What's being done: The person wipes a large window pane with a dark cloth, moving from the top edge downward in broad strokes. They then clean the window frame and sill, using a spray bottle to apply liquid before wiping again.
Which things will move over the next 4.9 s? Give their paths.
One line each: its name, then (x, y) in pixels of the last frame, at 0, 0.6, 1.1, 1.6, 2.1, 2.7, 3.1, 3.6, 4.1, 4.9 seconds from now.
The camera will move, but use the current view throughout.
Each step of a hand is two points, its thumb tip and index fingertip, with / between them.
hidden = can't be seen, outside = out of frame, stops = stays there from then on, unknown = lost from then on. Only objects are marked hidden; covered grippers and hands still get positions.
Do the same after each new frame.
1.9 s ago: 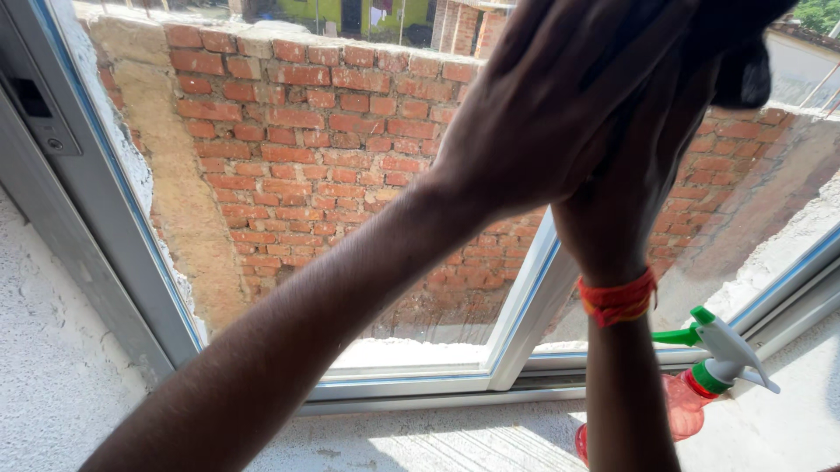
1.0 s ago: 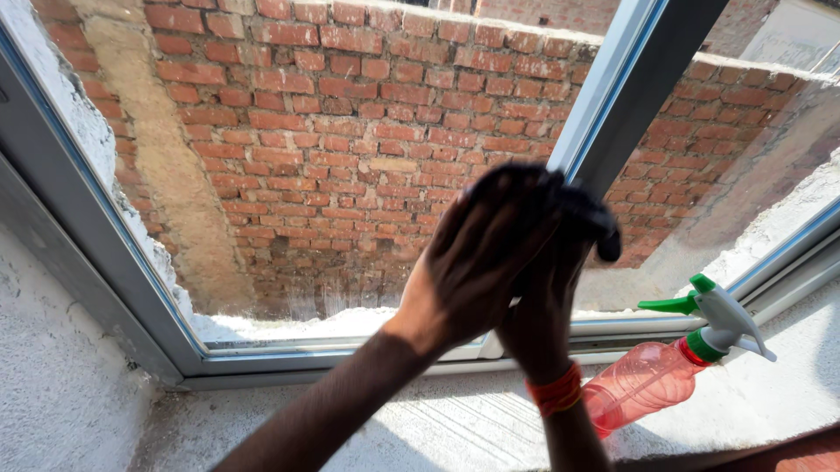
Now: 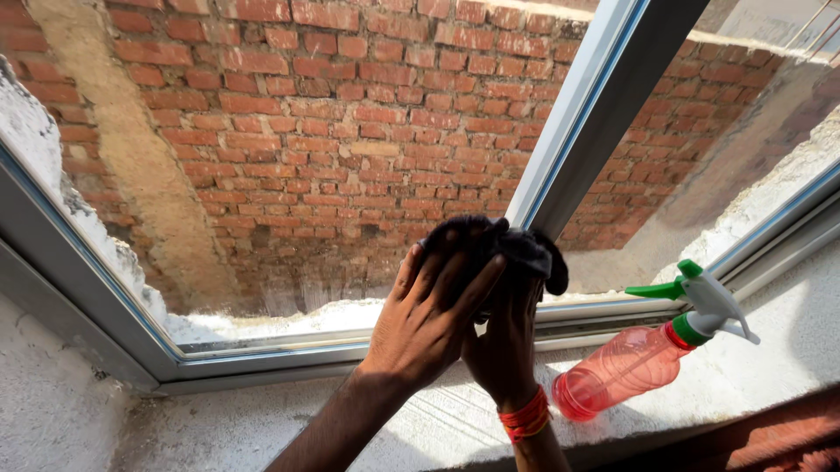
dark cloth: (505, 256) (514, 255) (522, 263) (522, 251) (580, 147) (583, 83) (408, 33) (91, 83) (163, 103) (514, 150)
left hand: (470, 307)/(494, 262) (477, 301)/(495, 258) (513, 317)/(490, 251) (492, 289)/(493, 249) (536, 251)/(572, 186) (599, 228)/(614, 101) (451, 212)/(399, 55) (231, 251)/(42, 121) (291, 281)/(133, 138) (499, 217)/(524, 150)
right hand: (461, 309)/(503, 262) (465, 301)/(508, 258) (483, 304)/(516, 260) (466, 296)/(515, 248) (491, 226)/(562, 172) (452, 191)/(523, 121) (320, 157)/(371, 52) (104, 231)/(88, 117) (160, 245)/(154, 126) (495, 236)/(560, 170)

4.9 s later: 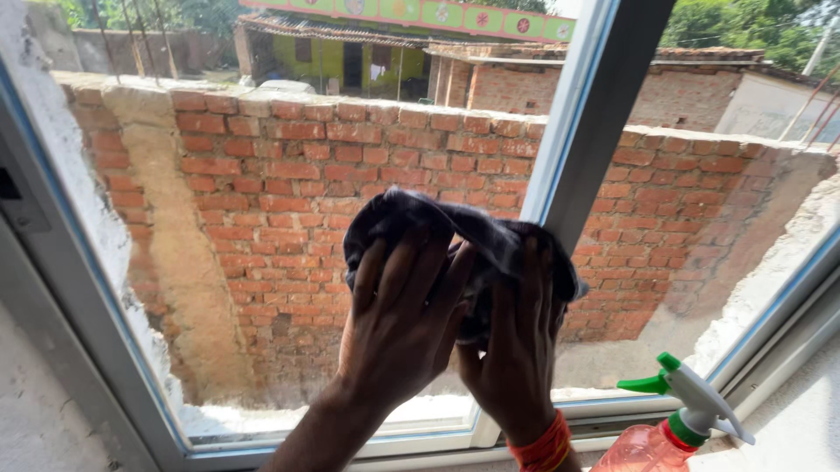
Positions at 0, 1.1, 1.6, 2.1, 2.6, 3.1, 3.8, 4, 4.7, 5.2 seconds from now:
dark cloth: (466, 246) (515, 206) (505, 230) (481, 198) (417, 182) (315, 179) (189, 208) (208, 270) (219, 371) (223, 309)
left hand: (458, 298)/(469, 247) (505, 273)/(524, 215) (495, 289)/(522, 234) (465, 260)/(482, 201) (394, 245)/(400, 177) (283, 235)/(275, 169) (163, 268)/(130, 203) (185, 324)/(156, 269) (202, 415)/(178, 369) (211, 355)/(176, 307)
right hand: (460, 313)/(500, 261) (446, 286)/(518, 228) (455, 297)/(505, 244) (423, 277)/(472, 216) (361, 266)/(406, 198) (269, 264)/(295, 186) (186, 316)/(165, 235) (199, 372)/(183, 293) (209, 439)/(202, 382) (218, 379)/(206, 326)

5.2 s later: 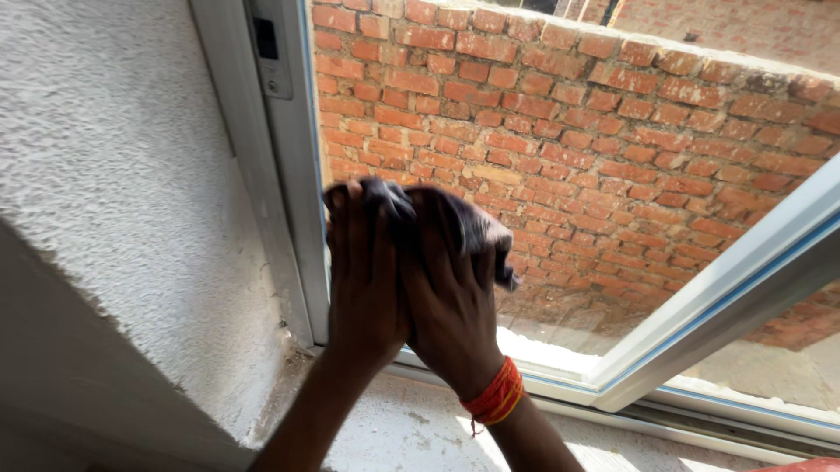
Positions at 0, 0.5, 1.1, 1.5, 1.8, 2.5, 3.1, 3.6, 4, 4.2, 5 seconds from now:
dark cloth: (417, 219) (496, 214) (620, 234) (687, 210) (685, 265) (683, 283) (660, 308) (617, 310) (576, 290) (547, 265) (387, 253)
left hand: (402, 262)/(379, 210) (484, 260)/(475, 210) (590, 280)/(624, 225) (658, 264)/(694, 208) (659, 303)/(706, 260) (664, 327)/(707, 291) (643, 354)/(685, 316) (594, 342)/(620, 312) (542, 338)/(568, 293) (503, 318)/(528, 275) (373, 293)/(352, 237)
right hand: (404, 286)/(402, 233) (480, 278)/(492, 225) (565, 285)/(615, 232) (611, 274)/(685, 222) (612, 305)/(696, 263) (611, 322)/(690, 292) (594, 340)/(661, 307) (562, 342)/(615, 309) (523, 328)/(563, 287) (492, 311)/(537, 262) (364, 304)/(376, 248)

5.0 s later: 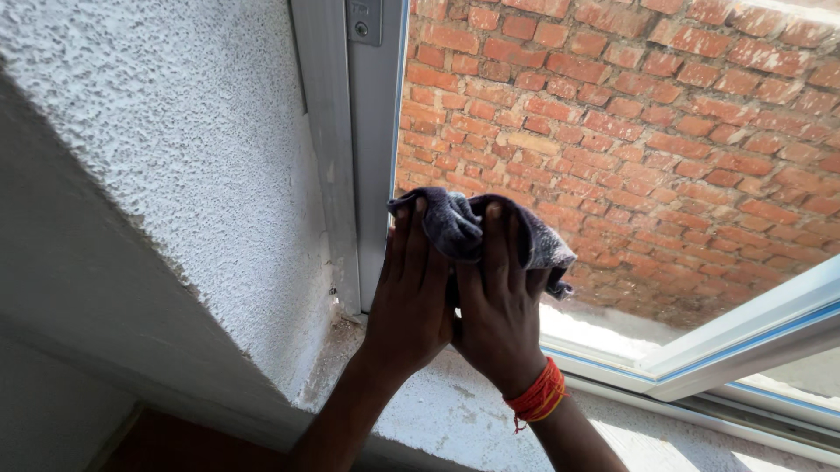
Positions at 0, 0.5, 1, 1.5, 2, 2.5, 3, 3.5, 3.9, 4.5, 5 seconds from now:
dark cloth: (472, 233) (471, 237) (567, 240) (720, 283) (670, 286) (487, 266) (441, 282) (549, 272) (656, 295) (638, 338) (446, 307)
left hand: (456, 273)/(442, 216) (467, 291)/(429, 232) (553, 288)/(539, 228) (680, 342)/(708, 297) (624, 335)/(653, 292) (474, 310)/(466, 257) (430, 317)/(414, 273) (536, 311)/(537, 267) (624, 331)/(651, 296) (602, 356)/(626, 337) (413, 315)/(422, 297)
right hand: (443, 283)/(461, 228) (461, 291)/(450, 245) (549, 291)/(554, 241) (654, 330)/(718, 284) (600, 325)/(658, 283) (468, 309)/(483, 262) (430, 321)/(426, 282) (537, 312)/(543, 271) (611, 334)/(655, 293) (617, 359)/(648, 350) (450, 339)/(458, 327)

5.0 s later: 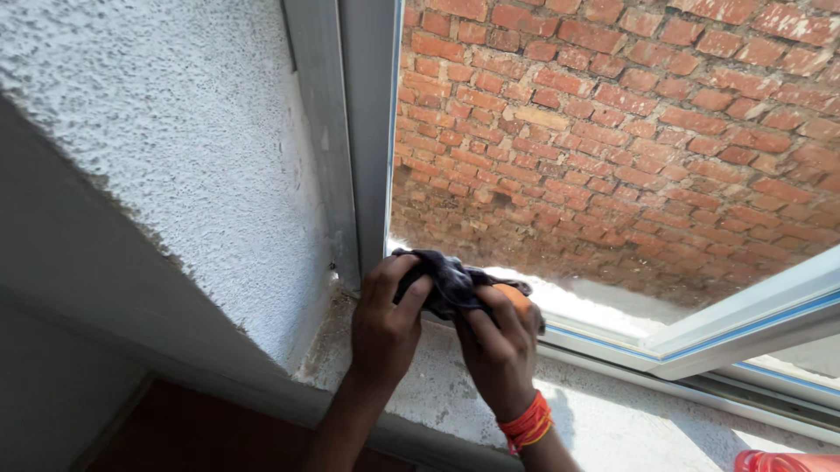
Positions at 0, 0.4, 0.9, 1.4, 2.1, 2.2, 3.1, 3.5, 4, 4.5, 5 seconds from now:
dark cloth: (453, 285) (490, 311) (666, 353) (553, 328) (497, 315) (528, 320) (757, 318) (804, 304) (686, 356) (742, 333) (746, 327)
left hand: (418, 292)/(429, 274) (463, 310)/(468, 293) (621, 353)/(645, 333) (520, 326)/(532, 318) (470, 316)/(476, 296) (497, 323)/(505, 305) (712, 325)/(733, 296) (752, 320)/(779, 286) (642, 364)/(662, 339) (692, 344)/(710, 314) (693, 341)/(716, 309)
right hand: (456, 318)/(465, 306) (510, 341)/(509, 327) (673, 378)/(683, 369) (572, 351)/(578, 346) (524, 340)/(519, 328) (558, 348)/(553, 336) (737, 336)/(762, 324) (784, 324)/(811, 314) (690, 374)/(702, 361) (745, 351)/(758, 340) (748, 342)/(764, 333)

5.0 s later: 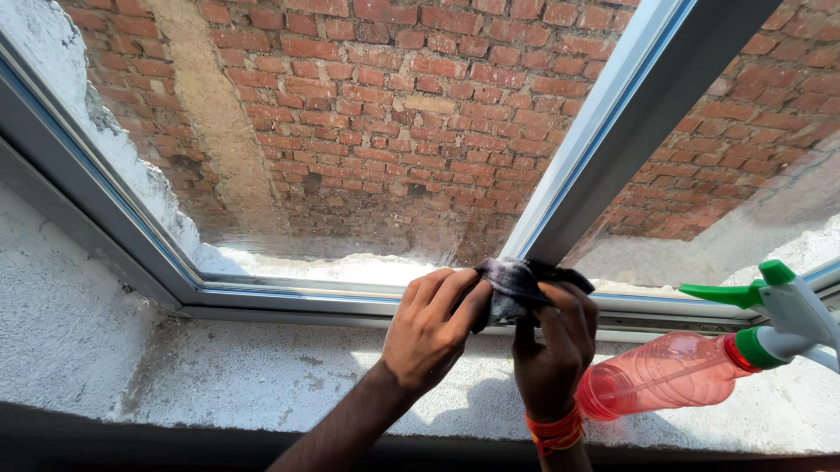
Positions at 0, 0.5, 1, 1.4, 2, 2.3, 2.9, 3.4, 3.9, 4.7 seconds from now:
dark cloth: (516, 288) (608, 166) (540, 263) (497, 324) (435, 328) (382, 328) (323, 334) (291, 330) (232, 318) (288, 317)
left hand: (480, 311)/(487, 276) (561, 221)/(565, 162) (499, 297)/(523, 261) (455, 344)/(478, 316) (397, 342)/(409, 325) (349, 343)/(357, 324) (290, 346)/(300, 325) (246, 343)/(261, 322) (190, 349)/(198, 308) (251, 340)/(261, 309)
right hand: (522, 301)/(529, 291) (602, 203)/(624, 169) (544, 290)/(551, 264) (504, 348)/(506, 328) (471, 353)/(464, 343) (436, 359)/(421, 348) (370, 362)/(362, 355) (322, 354)/(317, 344) (266, 352)/(255, 337) (318, 347)/(308, 329)

